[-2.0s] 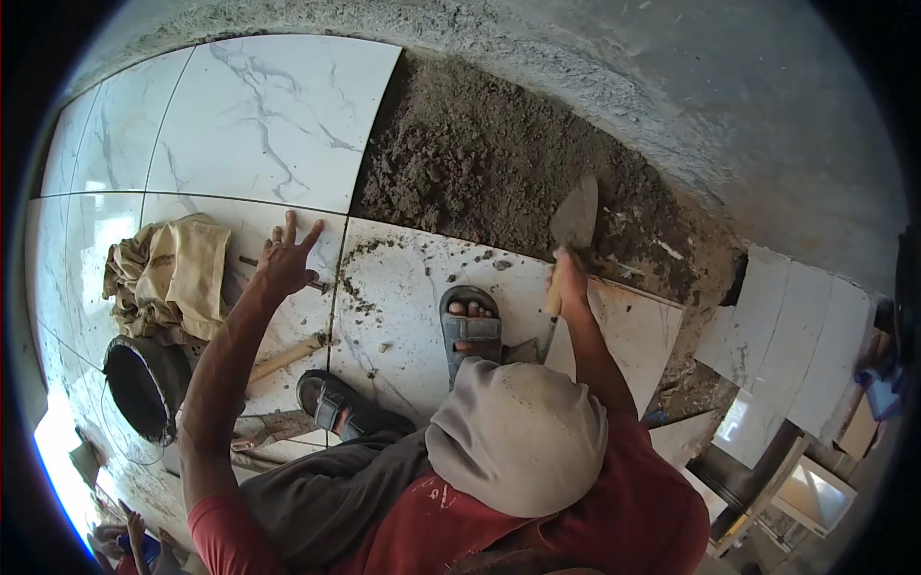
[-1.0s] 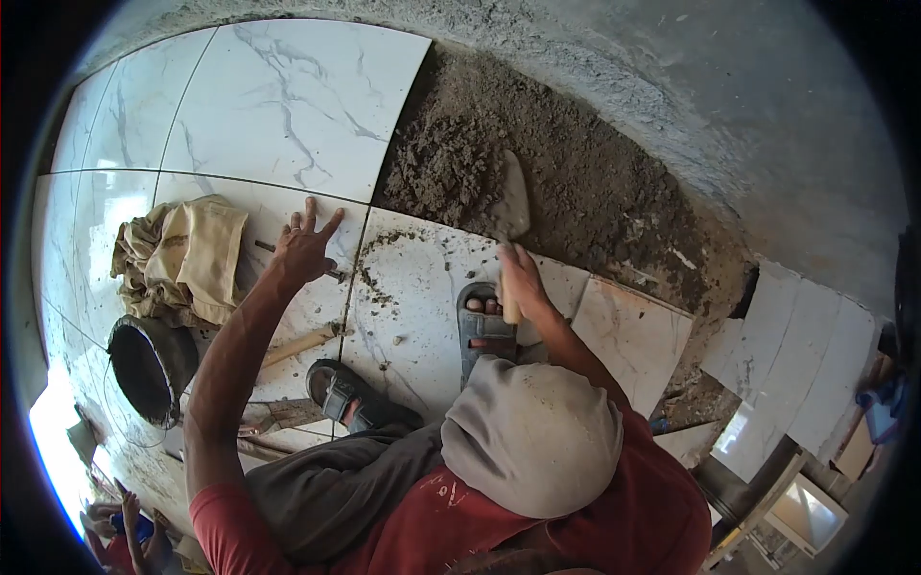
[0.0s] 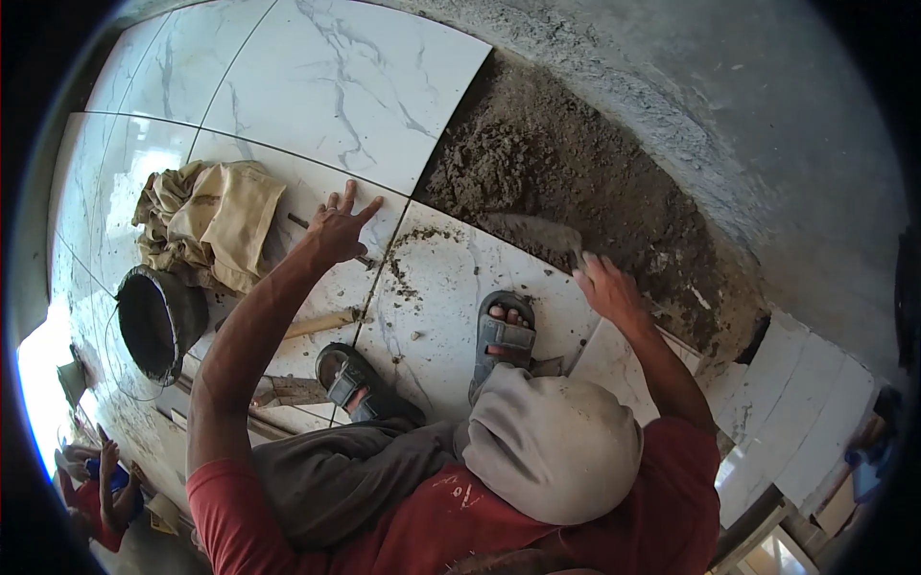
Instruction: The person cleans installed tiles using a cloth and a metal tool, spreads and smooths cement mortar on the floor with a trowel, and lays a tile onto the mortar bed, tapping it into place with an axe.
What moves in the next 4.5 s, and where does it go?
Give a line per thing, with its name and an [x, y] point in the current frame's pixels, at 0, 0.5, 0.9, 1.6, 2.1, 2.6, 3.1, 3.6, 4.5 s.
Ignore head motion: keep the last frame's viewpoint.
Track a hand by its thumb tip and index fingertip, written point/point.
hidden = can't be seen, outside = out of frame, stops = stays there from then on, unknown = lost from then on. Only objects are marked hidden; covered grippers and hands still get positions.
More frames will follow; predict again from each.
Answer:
metal trowel with wooden handle: [554, 243] [557, 200] [557, 188] [531, 171] [568, 169] [580, 166] [522, 111] [520, 99] [526, 100]
right hand: [585, 281]/[591, 261] [593, 225]/[597, 210] [590, 204]/[597, 192] [565, 187]/[575, 176] [602, 190]/[614, 181] [586, 175]/[571, 186] [534, 125]/[533, 143] [535, 108]/[535, 126] [539, 106]/[546, 127]

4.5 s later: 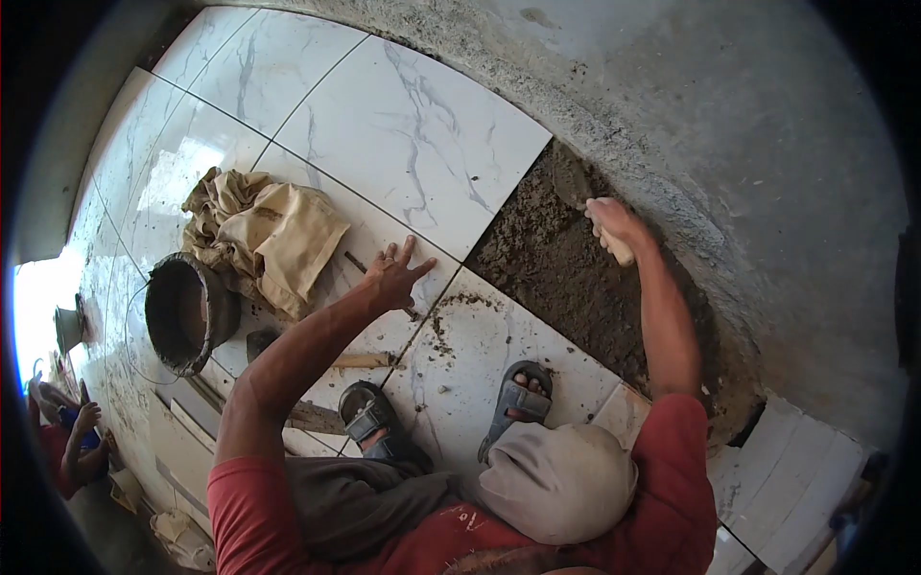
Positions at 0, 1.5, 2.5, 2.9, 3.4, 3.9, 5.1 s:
metal trowel with wooden handle: [578, 194] [517, 291] [522, 299] [518, 303] [530, 279] [561, 228] [523, 292]
right hand: [589, 202]/[591, 220] [529, 313]/[538, 318] [532, 318]/[533, 334] [526, 325]/[526, 341] [554, 295]/[566, 290] [585, 243]/[594, 238] [532, 309]/[542, 317]

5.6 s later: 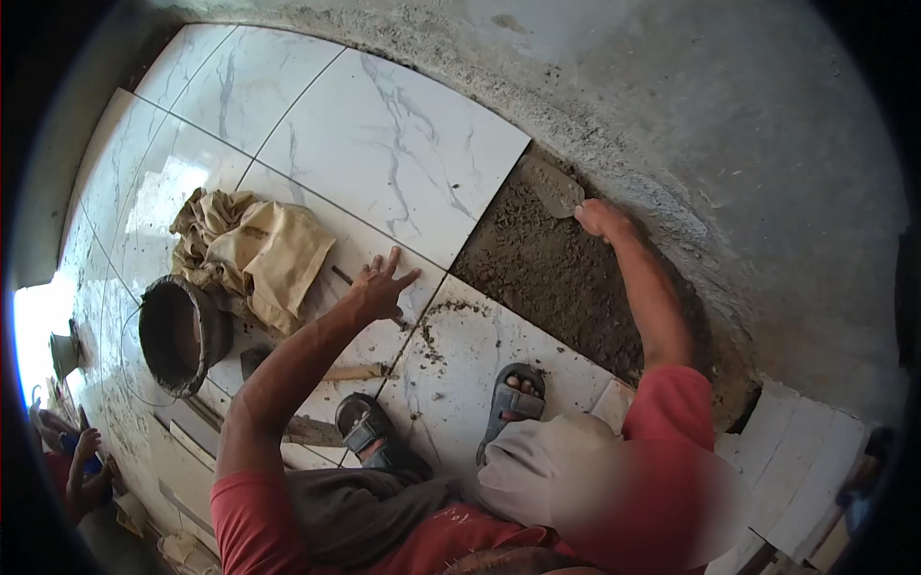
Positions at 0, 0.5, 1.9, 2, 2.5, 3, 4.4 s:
metal trowel with wooden handle: [563, 198] [495, 311] [555, 288] [557, 289] [559, 288] [587, 301] [577, 294]
right hand: [577, 212]/[584, 209] [505, 327]/[520, 339] [585, 305]/[590, 300] [581, 309]/[588, 305] [589, 303]/[594, 302] [615, 319]/[616, 320] [576, 336]/[584, 321]

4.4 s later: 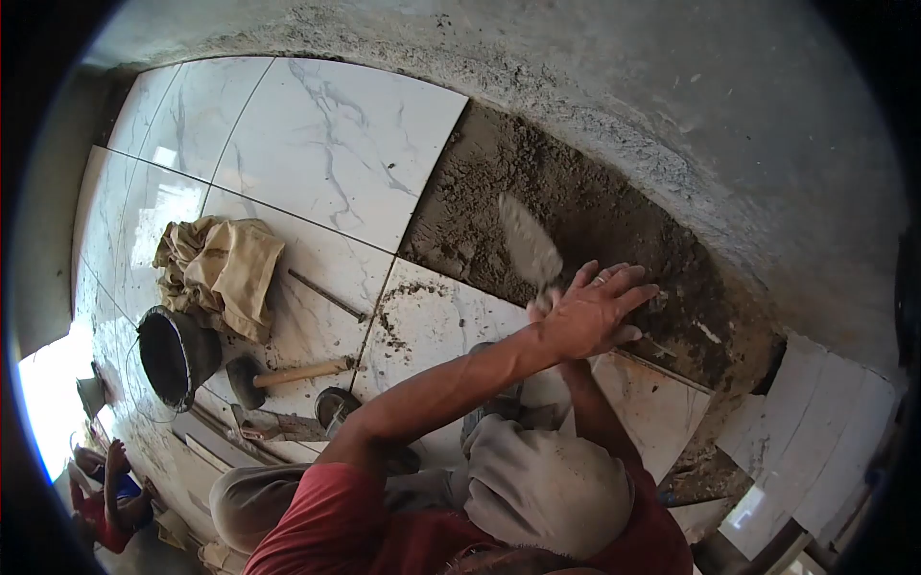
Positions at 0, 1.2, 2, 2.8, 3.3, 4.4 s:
metal trowel with wooden handle: [537, 259] [552, 150] [528, 178] [535, 272] [560, 242] [529, 182]
left hand: [624, 317]/[636, 281] [372, 291]/[357, 229] [372, 290]/[357, 229] unknown
right hand: [539, 307]/[550, 289] [556, 187]/[566, 177] [552, 216]/[561, 197] [535, 293]/[530, 305] [557, 257]/[552, 271] [537, 198]/[533, 215]

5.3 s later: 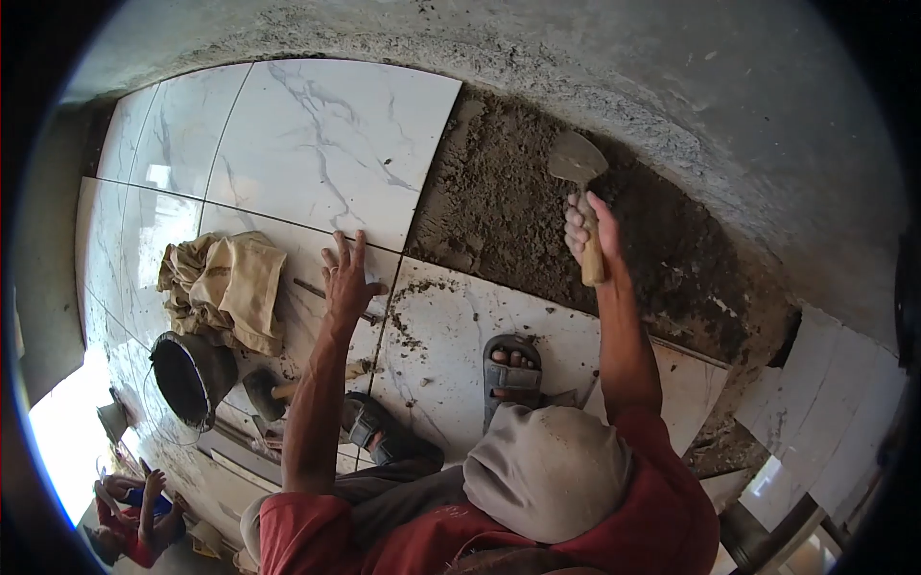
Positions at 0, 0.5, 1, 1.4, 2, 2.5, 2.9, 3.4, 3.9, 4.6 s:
metal trowel with wooden handle: [581, 183] [575, 174] [650, 217] [532, 172] [588, 204] [660, 250] [576, 250] [601, 237] [626, 300] [569, 277]
right hand: [591, 191]/[572, 195] [581, 180]/[564, 186] [657, 234]/[637, 234] [543, 189]/[535, 196] [596, 228]/[587, 228] [663, 267]/[652, 268] [592, 281]/[582, 283] [601, 271]/[614, 260] [649, 322]/[653, 314] [574, 319]/[583, 311]

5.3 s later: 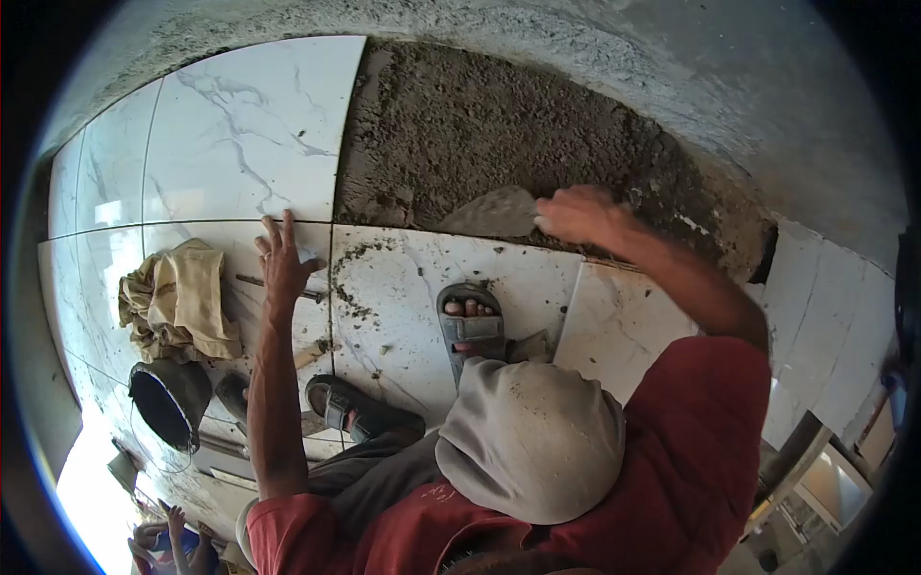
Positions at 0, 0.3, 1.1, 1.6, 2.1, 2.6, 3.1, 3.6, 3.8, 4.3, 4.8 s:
metal trowel with wooden handle: [514, 214] [628, 227] [445, 152] [586, 209] [616, 196] [524, 161] [552, 160] [576, 149] [605, 191] [471, 157] [524, 151]
right hand: [548, 223]/[550, 209] [658, 238]/[656, 230] [462, 126]/[457, 121] [607, 201]/[611, 194] [640, 190]/[644, 182] [555, 138]/[550, 137] [576, 151]/[577, 147] [604, 136]/[603, 132] [633, 174]/[634, 170] [501, 132]/[502, 128] [549, 136]/[544, 131]

